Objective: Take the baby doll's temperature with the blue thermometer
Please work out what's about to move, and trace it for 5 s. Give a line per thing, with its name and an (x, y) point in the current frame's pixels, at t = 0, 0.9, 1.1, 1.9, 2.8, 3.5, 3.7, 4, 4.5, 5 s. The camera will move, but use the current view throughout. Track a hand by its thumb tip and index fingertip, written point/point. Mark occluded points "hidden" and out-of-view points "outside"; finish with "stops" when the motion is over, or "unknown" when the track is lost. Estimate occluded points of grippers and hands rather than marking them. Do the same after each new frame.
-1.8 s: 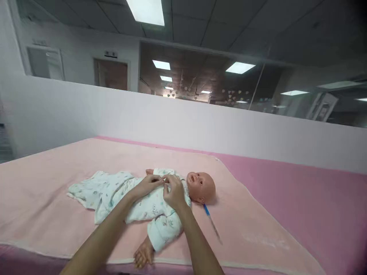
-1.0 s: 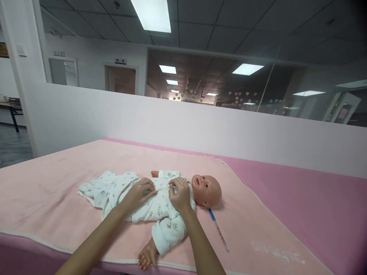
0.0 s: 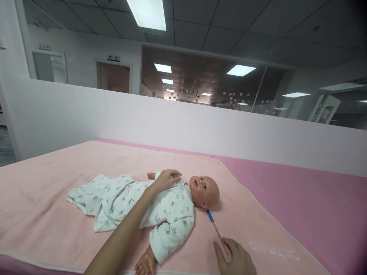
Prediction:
left hand: (182, 178)/(184, 179) (173, 174)/(176, 178) (175, 174)/(177, 179) (169, 180)/(164, 184) (168, 181)/(166, 178) stops
right hand: (220, 243)/(222, 242) (179, 181)/(177, 177) (179, 179)/(177, 179) (188, 195)/(180, 191) (213, 181)/(212, 180) (213, 182)/(206, 178) (212, 181)/(204, 182) (211, 181)/(205, 181) (213, 179)/(205, 181) (214, 178)/(205, 181)

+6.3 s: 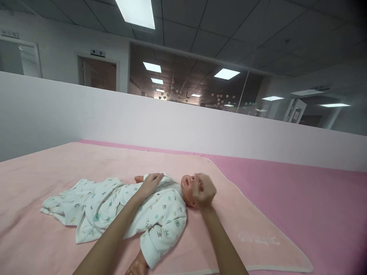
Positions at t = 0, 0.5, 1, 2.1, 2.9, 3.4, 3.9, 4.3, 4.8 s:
blue-tipped thermometer: hidden hidden hidden (176, 173) (214, 179) (203, 229) (204, 219) (207, 228) (207, 228)
left hand: (165, 174)/(164, 184) (163, 171)/(166, 178) (164, 173)/(166, 174) (161, 174)/(163, 175) (172, 188)/(172, 197) (175, 191)/(176, 190) (171, 185)/(173, 187) (170, 181)/(173, 181) (174, 185)/(176, 185)
right hand: (196, 180)/(193, 177) (171, 186)/(162, 180) (172, 180)/(167, 179) (171, 164)/(166, 171) (187, 165)/(186, 186) (191, 226)/(193, 235) (202, 210)/(195, 213) (174, 189)/(170, 188) (180, 192)/(175, 187)

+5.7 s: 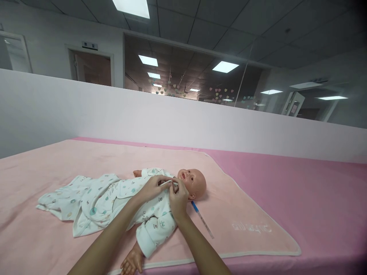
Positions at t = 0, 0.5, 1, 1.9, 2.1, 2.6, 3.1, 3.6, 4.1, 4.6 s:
left hand: (171, 182)/(176, 179) (168, 180)/(174, 180) (167, 181)/(172, 180) (162, 180)/(167, 175) (161, 174)/(164, 172) (158, 167)/(160, 171) (162, 171)/(164, 174) (161, 186)/(168, 178) (153, 189)/(158, 185) (153, 186)/(155, 186)
right hand: (174, 183)/(171, 180) (173, 182)/(170, 181) (173, 182)/(169, 181) (171, 184)/(165, 182) (169, 184)/(164, 181) (158, 186)/(157, 180) (159, 183)/(159, 184) stops

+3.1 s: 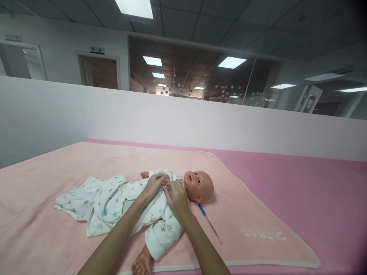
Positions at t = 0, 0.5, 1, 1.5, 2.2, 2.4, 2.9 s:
left hand: (168, 175)/(170, 178) (168, 190)/(174, 182) (160, 193)/(165, 190) (159, 190)/(161, 190) (161, 195)/(159, 193) (161, 191)/(161, 193) (159, 187)/(161, 188)

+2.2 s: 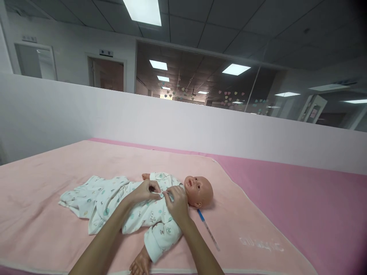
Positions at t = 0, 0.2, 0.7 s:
left hand: (162, 198)/(160, 196) (162, 194)/(162, 196) (160, 190)/(162, 192)

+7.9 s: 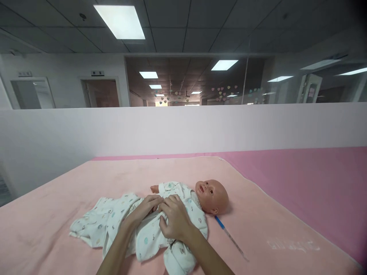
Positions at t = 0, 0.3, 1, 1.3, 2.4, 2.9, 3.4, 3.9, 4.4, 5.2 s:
blue-tipped thermometer: (231, 238) (231, 238) (231, 238) (231, 238) (231, 238) (231, 238) (231, 238) (231, 238) (240, 256) (192, 201)
left hand: (164, 198)/(157, 207) (163, 205)/(158, 213) (160, 218)/(162, 212) (159, 220)/(162, 209) (154, 212)/(162, 205) (155, 213)/(163, 205) (160, 209)/(163, 204) (158, 203)/(161, 203) (171, 206)/(174, 202) (188, 201)/(187, 211)
right hand: (163, 218)/(161, 214) (166, 213)/(163, 213) (165, 211)/(163, 211) (164, 211)/(162, 211) (164, 215)/(158, 209) (164, 210)/(162, 211) (161, 215)/(158, 208) (186, 221)/(184, 218) (254, 259)/(251, 265) (194, 189)/(189, 198)

